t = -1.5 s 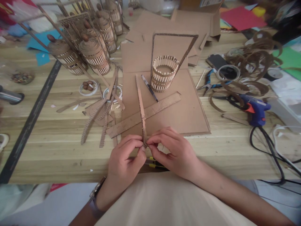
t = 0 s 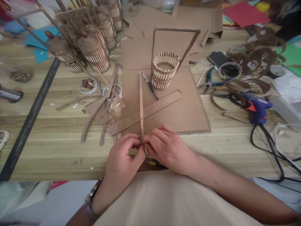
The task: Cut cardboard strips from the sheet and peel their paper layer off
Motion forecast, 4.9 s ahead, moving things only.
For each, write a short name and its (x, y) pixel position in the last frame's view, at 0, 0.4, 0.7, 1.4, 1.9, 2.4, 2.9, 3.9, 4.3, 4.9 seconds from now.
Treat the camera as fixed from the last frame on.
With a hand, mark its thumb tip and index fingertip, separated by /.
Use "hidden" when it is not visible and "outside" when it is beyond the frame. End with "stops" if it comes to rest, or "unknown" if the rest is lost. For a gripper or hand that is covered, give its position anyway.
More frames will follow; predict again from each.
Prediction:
left hand: (139, 145)/(143, 150) (138, 143)/(141, 148) (136, 143)/(140, 148) (137, 146)/(139, 153) (138, 147)/(139, 153) (145, 141)/(142, 152) (145, 144)/(143, 151) (149, 136)/(151, 137) (149, 135)/(148, 137) (143, 132)/(146, 143)
right hand: (146, 141)/(146, 146) (145, 140)/(144, 145) (143, 139)/(143, 143) (145, 142)/(146, 144) (147, 137)/(146, 134) (147, 139)/(146, 141) (155, 131)/(152, 133) (157, 123)/(159, 125) (162, 118)/(162, 118) (150, 134)/(143, 135)

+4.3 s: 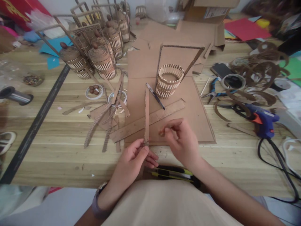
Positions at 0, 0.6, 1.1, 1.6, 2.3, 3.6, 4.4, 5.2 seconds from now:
left hand: (153, 145)/(151, 146) (147, 141)/(150, 152) (146, 143)/(147, 156) (146, 145)/(145, 159) (147, 147)/(145, 160) (145, 144)/(147, 155) (144, 145)/(147, 151) (145, 147)/(150, 152)
right hand: (166, 128)/(166, 128) (153, 143)/(147, 143) (149, 145)/(150, 146) (149, 144)/(151, 146) (151, 145)/(152, 147) (151, 143)/(149, 144) (153, 143)/(151, 143) (155, 146)/(148, 146)

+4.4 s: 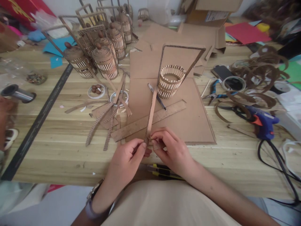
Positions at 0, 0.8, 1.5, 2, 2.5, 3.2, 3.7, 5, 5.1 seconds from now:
narrow corrugated cardboard strip: (150, 123) (151, 125) (147, 128) (150, 127) (148, 126) (149, 126) (153, 125) (154, 120) (154, 120)
left hand: (145, 144)/(148, 150) (146, 146)/(151, 151) (147, 149)/(150, 156) (147, 149)/(150, 156) (143, 146)/(146, 152) (146, 148)/(150, 155) (146, 148)/(152, 154) (145, 146)/(147, 154) (145, 145)/(147, 153)
right hand: (154, 142)/(152, 142) (157, 145)/(150, 145) (157, 146)/(154, 150) (158, 146)/(155, 148) (159, 140)/(155, 141) (156, 145)/(154, 148) (157, 141)/(157, 146) (153, 141)/(154, 146) (152, 139)/(153, 145)

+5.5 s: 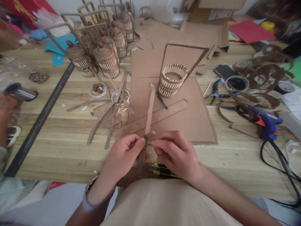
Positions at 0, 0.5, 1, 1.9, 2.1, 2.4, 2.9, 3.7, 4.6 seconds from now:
narrow corrugated cardboard strip: (148, 129) (147, 132) (147, 131) (152, 129) (148, 130) (151, 130) (151, 130) (149, 135) (149, 133)
short brown paper peel: hidden hidden hidden (173, 133) (205, 126) (226, 132) stops
left hand: (146, 138)/(145, 152) (145, 139)/(144, 153) (144, 141)/(143, 154) (146, 146)/(143, 159) (141, 147)/(140, 150) (143, 146)/(143, 149) (150, 146)/(153, 145) (148, 146)/(151, 151) (146, 142)/(149, 146)
right hand: (158, 143)/(152, 143) (156, 144)/(149, 143) (155, 142)/(150, 144) (167, 133)/(167, 134) (200, 125)/(201, 118) (184, 134)/(184, 121) (152, 144)/(149, 145) (155, 144)/(154, 147) (156, 142)/(154, 146)

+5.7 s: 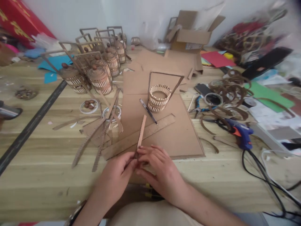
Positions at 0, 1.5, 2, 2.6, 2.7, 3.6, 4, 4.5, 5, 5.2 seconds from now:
narrow corrugated cardboard strip: (138, 149) (153, 151) (152, 146) (153, 145) (153, 144) (152, 146) (151, 147) (152, 150) stops
long brown paper peel: hidden (170, 173) (166, 166) (169, 169) (172, 175) (192, 176) (190, 165) (203, 175) (196, 165) (204, 169)
left hand: (137, 158)/(143, 157) (151, 158)/(155, 164) (150, 152)/(151, 162) (150, 150)/(153, 156) (150, 150)/(152, 157) (152, 149)/(154, 157) (151, 149)/(154, 150) (152, 151)/(154, 155) (154, 151)/(153, 158) (154, 153)/(153, 161)
right hand: (139, 168)/(139, 165) (160, 164)/(158, 168) (156, 157)/(154, 159) (157, 157)/(154, 155) (160, 157)/(155, 155) (161, 154)/(159, 154) (159, 155)/(158, 154) (165, 155)/(162, 155) (162, 156)/(161, 156) (166, 156)/(163, 154)

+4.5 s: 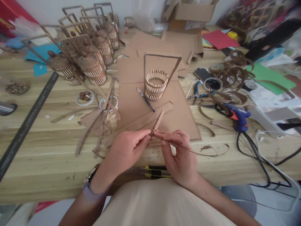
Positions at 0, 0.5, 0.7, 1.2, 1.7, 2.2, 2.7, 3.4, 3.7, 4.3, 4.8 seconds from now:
narrow corrugated cardboard strip: (150, 135) (150, 135) (149, 136) (132, 145) (113, 151) (111, 150) (113, 152) (113, 152) (112, 150) (116, 151) (111, 149)
long brown paper peel: (198, 154) (192, 146) (199, 149) (199, 159) (203, 146) (218, 144) (196, 156) (211, 161) (209, 152) (212, 144) (199, 136)
left hand: (150, 136)/(152, 140) (151, 137)/(151, 143) (151, 138)/(151, 145) (151, 135)/(149, 142) (151, 136)/(153, 138) (151, 137)/(154, 142) (153, 136)/(154, 140) (154, 135)/(155, 141) (155, 137)/(156, 141) (157, 135)/(156, 140) (154, 134)/(158, 139)
right hand: (163, 139)/(159, 139) (160, 141)/(158, 140) (163, 140)/(159, 138) (159, 140)/(157, 140) (159, 141)/(159, 141) (165, 140)/(164, 144) (160, 140)/(159, 141) (162, 140)/(160, 138) (165, 139)/(162, 138) (169, 136)/(165, 137) (173, 133)/(169, 136)

